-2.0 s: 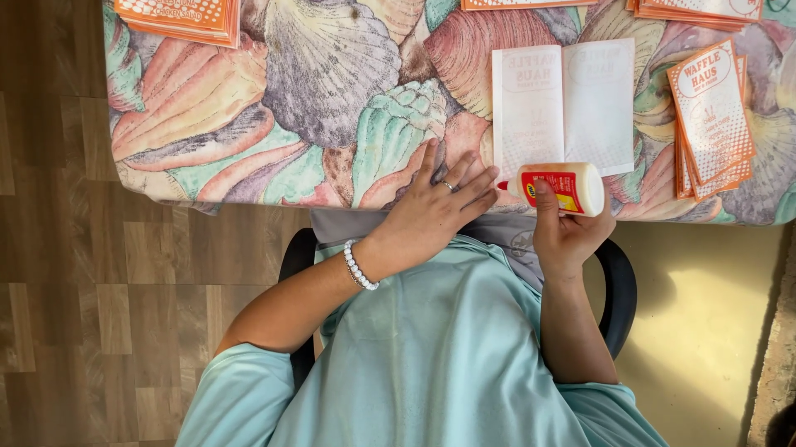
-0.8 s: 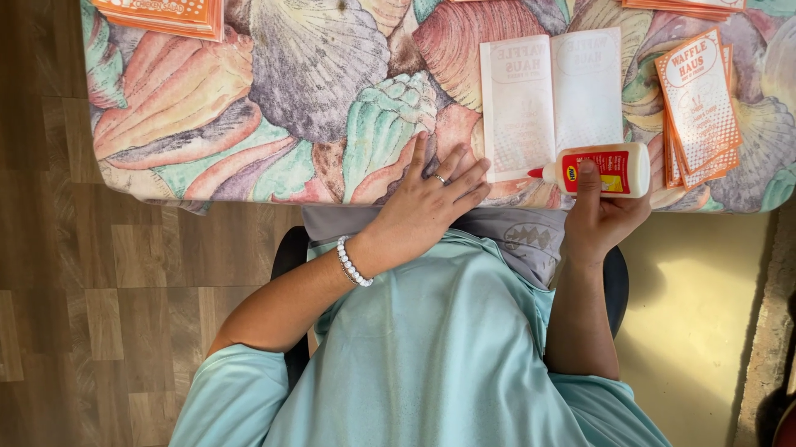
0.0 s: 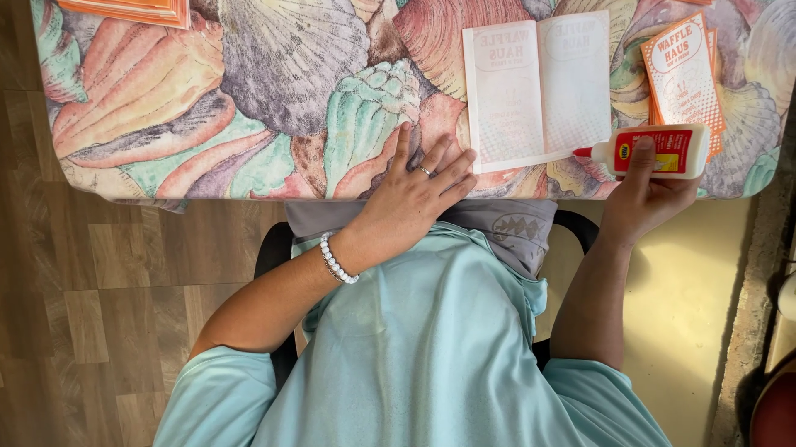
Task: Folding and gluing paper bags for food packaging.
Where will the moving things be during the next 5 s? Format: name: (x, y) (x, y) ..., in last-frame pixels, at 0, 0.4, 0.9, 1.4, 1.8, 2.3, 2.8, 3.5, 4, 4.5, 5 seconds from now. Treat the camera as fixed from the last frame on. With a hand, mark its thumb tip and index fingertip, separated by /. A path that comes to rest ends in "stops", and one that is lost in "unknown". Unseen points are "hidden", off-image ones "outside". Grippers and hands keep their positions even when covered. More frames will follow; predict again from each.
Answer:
white glue bottle with red cap: (652, 151) (684, 148) (699, 168) (530, 152) (521, 126) (508, 82) (508, 20) (716, 48) outside outside outside
orange and white paper bag: (539, 91) (539, 91) (539, 91) (539, 91) (539, 91) (539, 91) (539, 91) (539, 91) (530, 111) (545, 107) (590, 172)
left hand: (441, 195)/(473, 177) (439, 195)/(472, 177) (429, 198)/(466, 177) (441, 198)/(466, 169) (441, 195)/(461, 165) (442, 191)/(457, 164) (442, 193)/(462, 166) (491, 146)/(472, 153) (535, 71)/outside (533, 61)/(587, 11) (535, 132)/(592, 103)
right hand: (648, 143)/(663, 148) (683, 134)/(700, 140) (693, 151)/(698, 163) (527, 149)/(542, 150) (527, 126)/(548, 124) (534, 80)/(554, 79) (530, 14)/(549, 11) (737, 46)/(715, 20) (781, 208)/outside outside (752, 147)/(723, 97)

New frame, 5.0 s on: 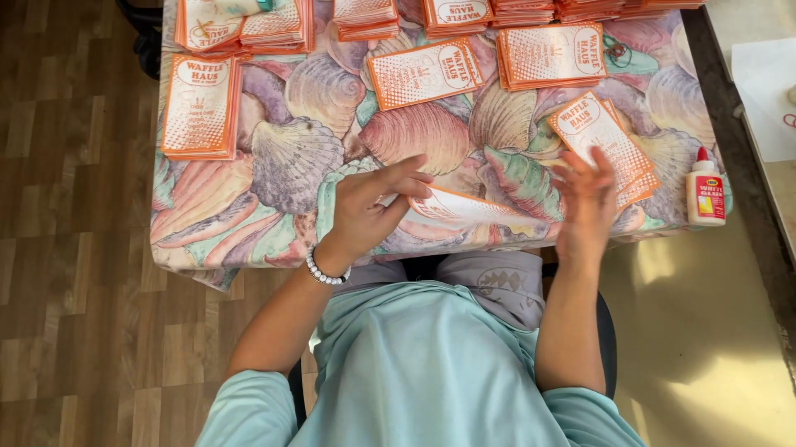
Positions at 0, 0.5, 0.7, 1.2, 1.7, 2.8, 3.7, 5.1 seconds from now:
orange and white paper bag: (473, 209) (425, 223) (428, 210) (482, 213) (483, 224) (456, 222) (428, 182) (486, 230)
left hand: (419, 186)/(428, 161) (342, 199)/(343, 157) (408, 216)/(404, 162) (448, 207)/(445, 200) (457, 212)/(457, 203) (423, 211)/(423, 210) (361, 174)/(366, 172) (408, 204)/(408, 199)
right hand: (607, 177)/(590, 149) (472, 210)/(500, 144) (476, 216)/(502, 135) (508, 210)/(562, 159) (498, 217)/(570, 157) (599, 186)/(639, 159) (483, 197)/(493, 175) (568, 202)/(625, 172)

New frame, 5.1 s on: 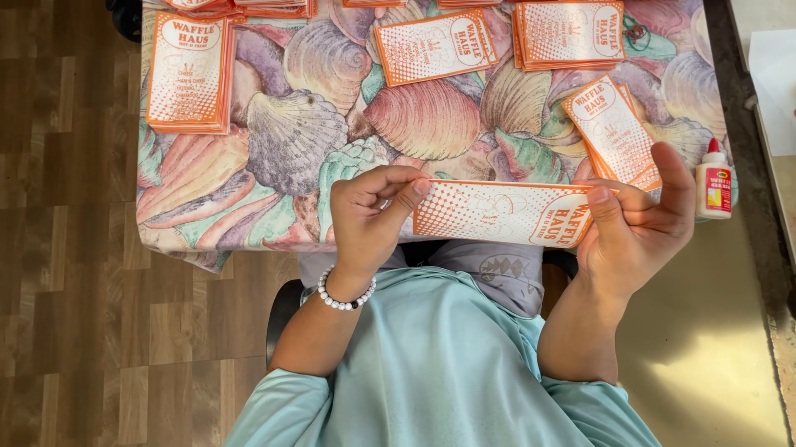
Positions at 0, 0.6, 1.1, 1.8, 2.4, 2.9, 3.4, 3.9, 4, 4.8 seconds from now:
orange and white paper bag: (504, 212) (492, 199) (467, 201) (458, 185) (483, 220) (484, 218) (487, 215) (462, 192) (454, 193) (482, 204)
left hand: (426, 183)/(425, 177) (433, 174)/(434, 175) (408, 164)/(410, 166) (384, 163)/(383, 160) (397, 200)/(395, 195) (403, 196)/(401, 170) (403, 187)/(405, 185) (423, 175)/(425, 171) (431, 176)/(432, 174) (405, 177)/(408, 178)
right hand: (595, 185)/(659, 155) (568, 187)/(588, 161) (575, 172)/(579, 186) (524, 161)/(532, 156) (581, 196)/(593, 194) (577, 187)/(591, 181) (578, 185)/(590, 180) (526, 189)/(560, 128) (463, 200)/(480, 141) (532, 187)/(552, 158)

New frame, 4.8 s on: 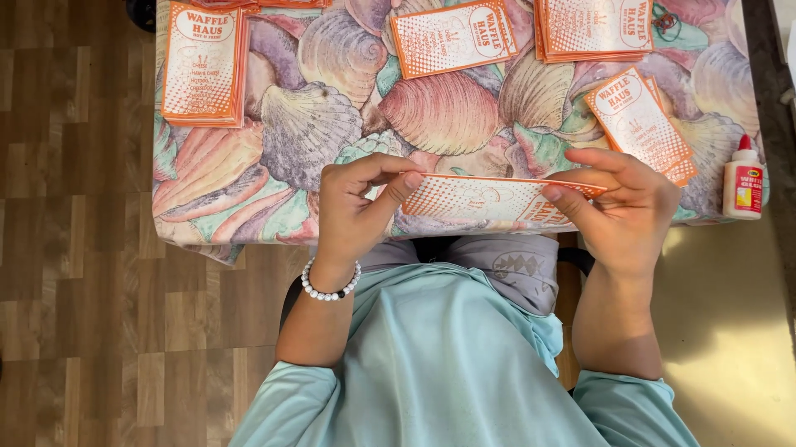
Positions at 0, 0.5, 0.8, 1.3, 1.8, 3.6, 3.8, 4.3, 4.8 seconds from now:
orange and white paper bag: (495, 201) (493, 209) (490, 211) (486, 202) (471, 190) (624, 149) (611, 152) hidden hidden
small stack of orange and white paper bags: (639, 125) (639, 125) (639, 125) (639, 125) (639, 125) (639, 125) (612, 121) (588, 66) (568, 106)
left hand: (416, 174)/(419, 174) (424, 174)/(424, 178) (421, 173)/(422, 178) (414, 168)/(417, 169) (454, 178)/(457, 179) (611, 302)/(590, 291) (535, 125)/(530, 125) (546, 138)/(543, 80) (527, 141)/(530, 98)
right hand: (548, 184)/(570, 154) (553, 175)/(574, 150) (548, 173)/(566, 150) (566, 170)/(599, 137) (478, 190)/(491, 154) (607, 141)/(659, 123) (602, 141)/(624, 131) (549, 130)/(595, 93) (545, 159)/(575, 116)

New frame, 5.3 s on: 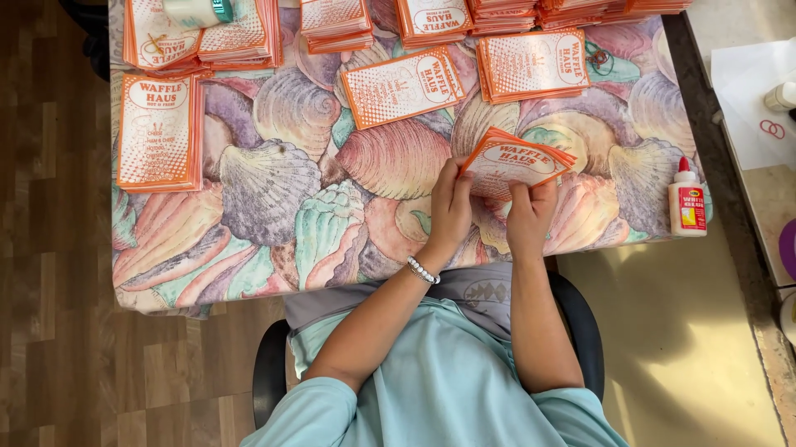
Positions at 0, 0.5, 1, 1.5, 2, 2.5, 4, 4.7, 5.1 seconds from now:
small stack of orange and white paper bags: (516, 165) (530, 123) (525, 54) (530, 72) stops
orange and white paper bag: (402, 87) (402, 87) (398, 83) (402, 94) (414, 111) (434, 184) (527, 191) stops
orange and white paper bag: hidden hidden hidden hidden hidden (399, 189) (453, 196) (476, 188) (470, 188)
orange and white paper bag: hidden hidden hidden hidden hidden (387, 189) (417, 202) (417, 202) (424, 193)
orange and white paper bag: hidden hidden hidden hidden hidden (371, 174) (346, 218) stops
left hand: (468, 172)/(477, 168) (458, 134)/(456, 128) (394, 131)/(367, 51) (399, 134)/(377, 72) (418, 125)/(393, 97) (386, 192)/(387, 196) (308, 249)/(294, 210) (350, 248)/(344, 217) (354, 247)/(348, 213)
right hand: (513, 184)/(532, 154) (533, 156)/(538, 158) (553, 77)/(545, 104) (483, 149)/(486, 141) (448, 153)/(474, 136) (452, 188)/(460, 162) (455, 216)/(468, 183) (443, 227)/(465, 181) (445, 234)/(455, 191)

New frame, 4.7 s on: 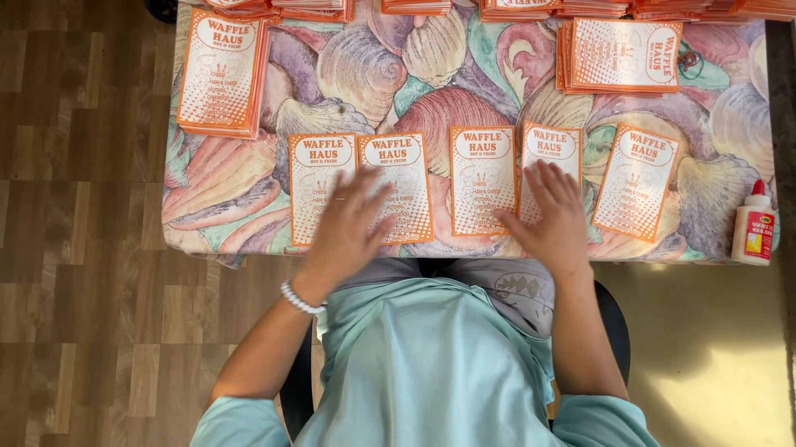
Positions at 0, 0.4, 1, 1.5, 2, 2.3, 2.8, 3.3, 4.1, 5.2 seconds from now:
white glue bottle with red cap: (754, 230) (754, 230) (754, 230) (754, 230) (754, 230) (754, 230) (759, 222) (700, 225) (597, 230) (614, 230)
orange and white paper bag: (636, 183) (636, 183) (639, 177) (618, 181) (605, 185) stops
left hand: (397, 218)/(396, 186) (399, 219)/(397, 183) (419, 218)/(425, 182) (543, 270)/(547, 234) (548, 269)/(566, 228) (540, 266)/(544, 225) (532, 269)/(543, 222) (531, 272)/(538, 226) (518, 253)/(538, 234) (517, 246)/(539, 235)
right hand: (492, 212)/(523, 168) (493, 220)/(511, 177) (596, 204)/(631, 186) (631, 214)/(647, 209) (597, 232)/(607, 209) (603, 226)/(607, 212) (717, 238)/(770, 225) outside (593, 228)/(618, 227) (616, 227)/(635, 227)

